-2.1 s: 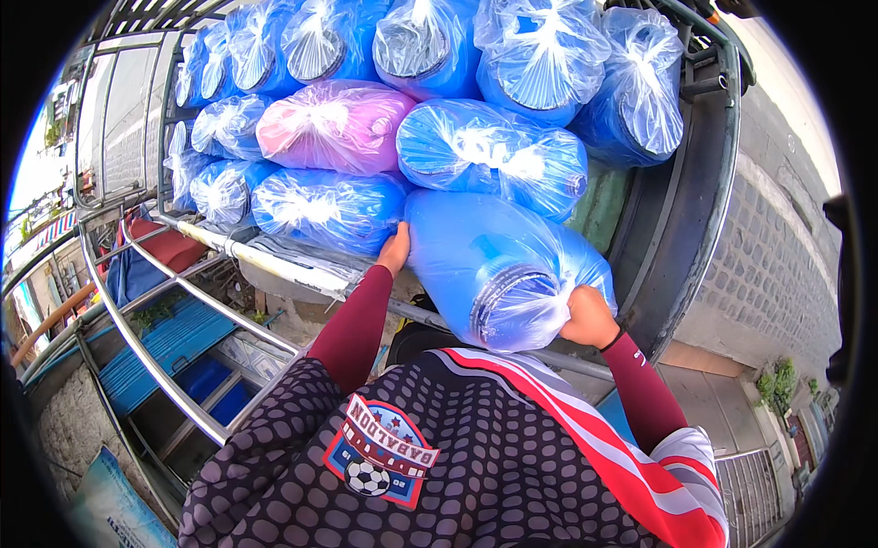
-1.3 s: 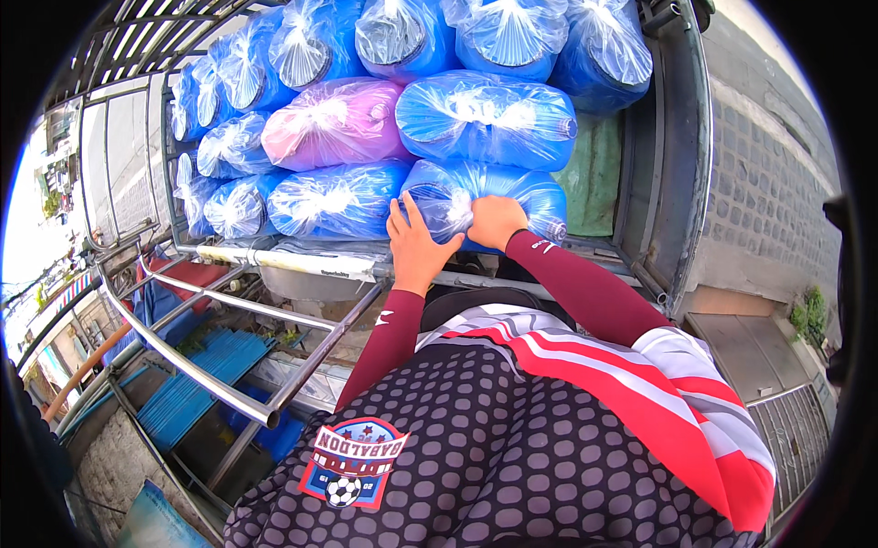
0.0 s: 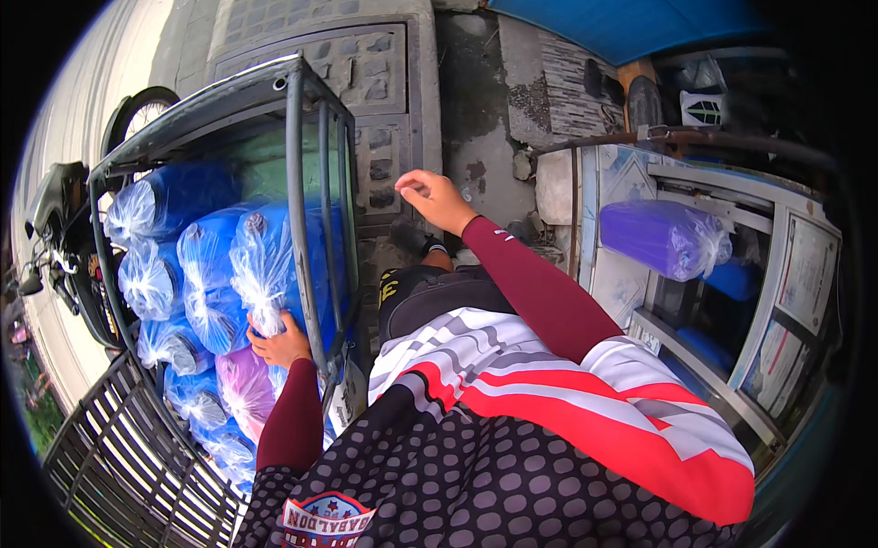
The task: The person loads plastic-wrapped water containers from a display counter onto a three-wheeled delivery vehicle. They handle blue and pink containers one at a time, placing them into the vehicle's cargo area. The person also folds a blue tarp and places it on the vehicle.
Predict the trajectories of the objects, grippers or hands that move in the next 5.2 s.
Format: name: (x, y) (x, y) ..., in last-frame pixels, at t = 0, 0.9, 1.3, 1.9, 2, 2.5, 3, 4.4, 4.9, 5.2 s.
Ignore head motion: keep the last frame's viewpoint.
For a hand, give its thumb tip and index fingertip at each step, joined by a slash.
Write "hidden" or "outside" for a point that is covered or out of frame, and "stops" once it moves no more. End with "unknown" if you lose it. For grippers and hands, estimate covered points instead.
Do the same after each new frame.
purple water container in plastic wrap: (663, 238) (664, 240) (664, 263) (659, 274) (659, 276) (597, 307) (579, 297) hidden hidden (31, 196)
left hand: (283, 310)/(247, 326) (387, 282)/(380, 268) (566, 271)/(568, 267) (619, 215)/(604, 231) (622, 218)/(605, 237) (562, 270)/(548, 293) (448, 189)/(456, 201) (186, 169)/(221, 165) (212, 169)/(258, 145) (177, 187)/(223, 172)
right hand: (408, 192)/(404, 186) (691, 244)/(695, 250) (686, 286)/(697, 270) (673, 307)/(676, 303) (663, 320)/(665, 316) (630, 347)/(627, 340) (658, 327)/(653, 283) outside unknown

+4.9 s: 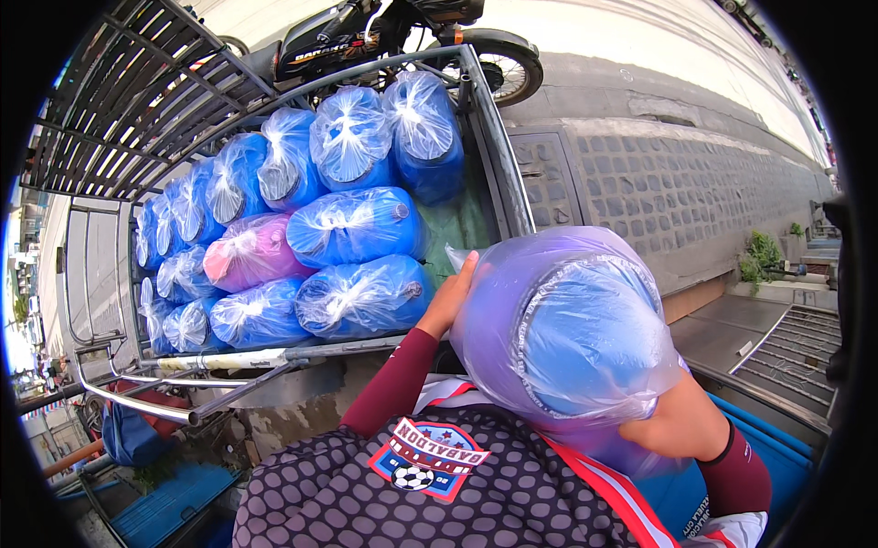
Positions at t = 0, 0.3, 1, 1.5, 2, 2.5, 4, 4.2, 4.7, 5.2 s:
purple water container in plastic wrap: (565, 342) (539, 300) (469, 252) (450, 234) (462, 236) (477, 241) hidden hidden (458, 250) (458, 250)
left hand: (467, 256)/(485, 285) (454, 227)/(463, 256) (454, 166)/(445, 199) (399, 194)/(395, 191) (395, 199)/(391, 198) (485, 273)/(481, 264) (630, 358)/(628, 357) (607, 392)/(605, 390) (557, 469)/(555, 464) (483, 474)/(486, 472)
right hand: (626, 423)/(608, 391) (608, 409)/(595, 357) (498, 334)/(501, 313) (469, 282)/(472, 278) (473, 280)/(484, 268) (552, 345)/(535, 356) outside outside (510, 499)/(509, 499) (343, 495)/(343, 493)

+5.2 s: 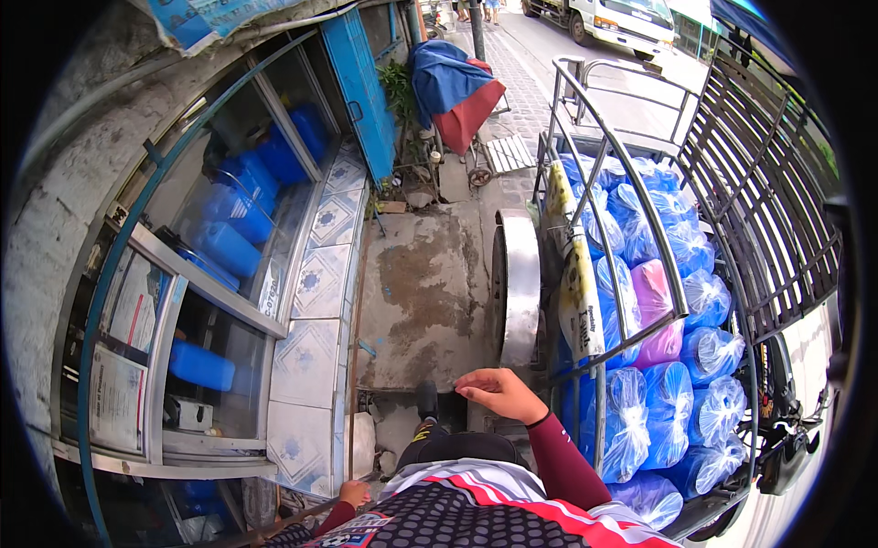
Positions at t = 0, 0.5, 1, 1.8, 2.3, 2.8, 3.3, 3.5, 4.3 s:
blue and red tarp: (454, 93) (454, 93) (454, 93) (451, 84) (476, 71) (511, 82) (484, 110) (480, 123) (445, 154)
metal hand trolley: (494, 156) (494, 156) (494, 156) (494, 156) (513, 155) (510, 137) (506, 121) (503, 126) (486, 152)
left hand: (367, 484)/(367, 486) (352, 279)/(350, 283) (433, 137)/(437, 125) (422, 74)/(435, 66) (467, 62)/(470, 55) (531, 53)/(528, 49) (447, 77)/(454, 86) (438, 98)/(446, 104) (393, 119)/(401, 130)
right hand: (465, 390)/(458, 384) (499, 230)/(492, 232) (523, 122)/(528, 118) (469, 115)/(471, 121) (492, 62)/(482, 61) (557, 75)/(553, 76) (508, 92)/(503, 96) (508, 105)/(504, 110) (453, 133)/(452, 135)

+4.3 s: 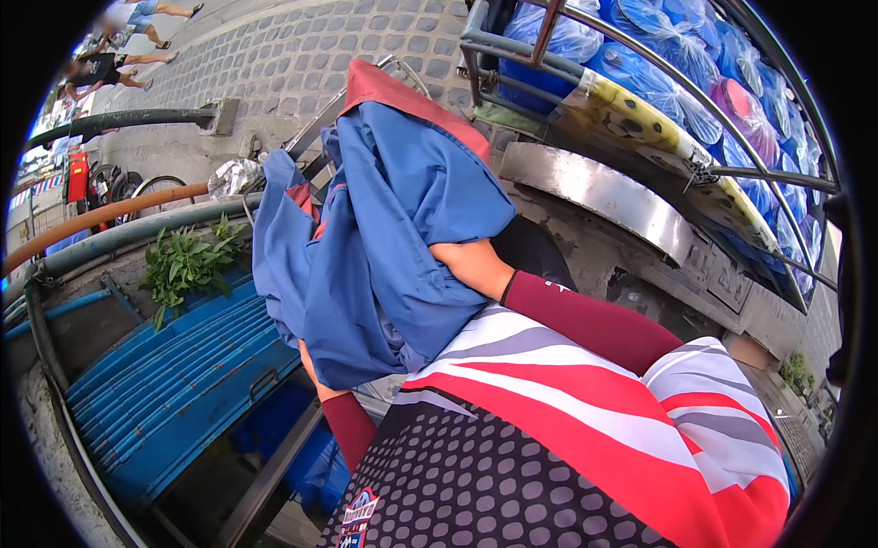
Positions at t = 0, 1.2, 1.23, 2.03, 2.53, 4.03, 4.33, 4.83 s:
blue and red tarp: (381, 233) (472, 372) (471, 375) (473, 375) (403, 342) (434, 423) (413, 418) (422, 413)
metal hand trolley: (322, 130) (416, 221) (417, 224) (520, 231) (502, 230) (499, 300) (494, 302) (492, 290)
left hand: (300, 328)/(319, 310) (371, 448)/(377, 425) (367, 450)/(374, 426) (456, 458)/(454, 445) (338, 447)/(340, 431) (392, 501)/(374, 499) (344, 487)/(334, 483) (372, 498)/(364, 494)
right hand: (431, 251)/(427, 250) (537, 416)/(521, 403) (537, 422)/(521, 410) (590, 305)/(580, 265) (500, 211)/(498, 165) (539, 376)/(538, 369) (512, 352)/(516, 349) (515, 355)/(521, 349)

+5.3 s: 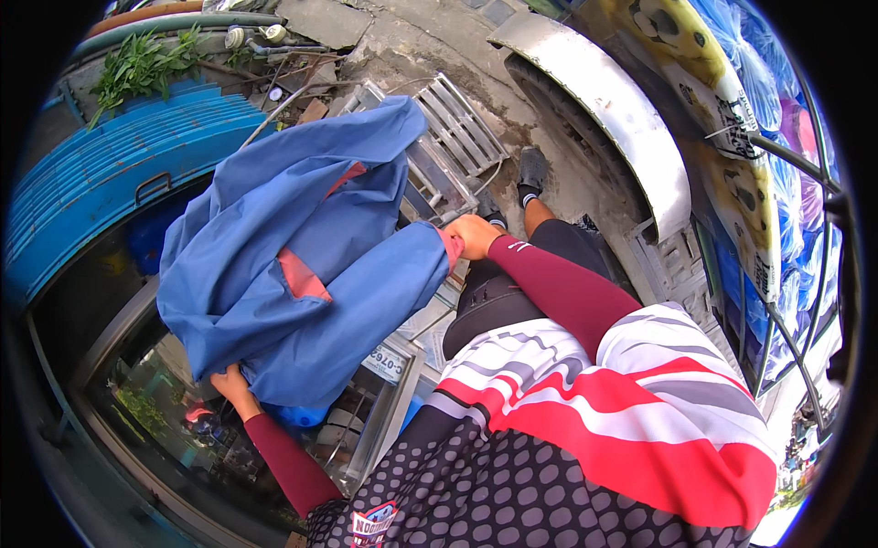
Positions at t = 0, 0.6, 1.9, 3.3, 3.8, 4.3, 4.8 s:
blue and red tarp: (302, 260) (277, 243) (517, 492) stops
metal hand trolley: (439, 151) (407, 132) (493, 222) hidden hidden hidden hidden
blue metal gate with address: hidden hidden (627, 477) (627, 477) (609, 505) (608, 503) (610, 494)
left hand: (227, 354)/(213, 347) (213, 343)/(210, 341) (319, 280)/(320, 258) (731, 417)/(733, 419) (597, 492)/(590, 509) (587, 492)/(580, 508) (579, 501)/(568, 510)
right hand: (443, 250)/(449, 245) (401, 236)/(410, 231) (590, 333)/(593, 332) (609, 430)/(606, 427) (586, 440)/(579, 436) (579, 449)/(571, 447) (615, 455)/(611, 446)

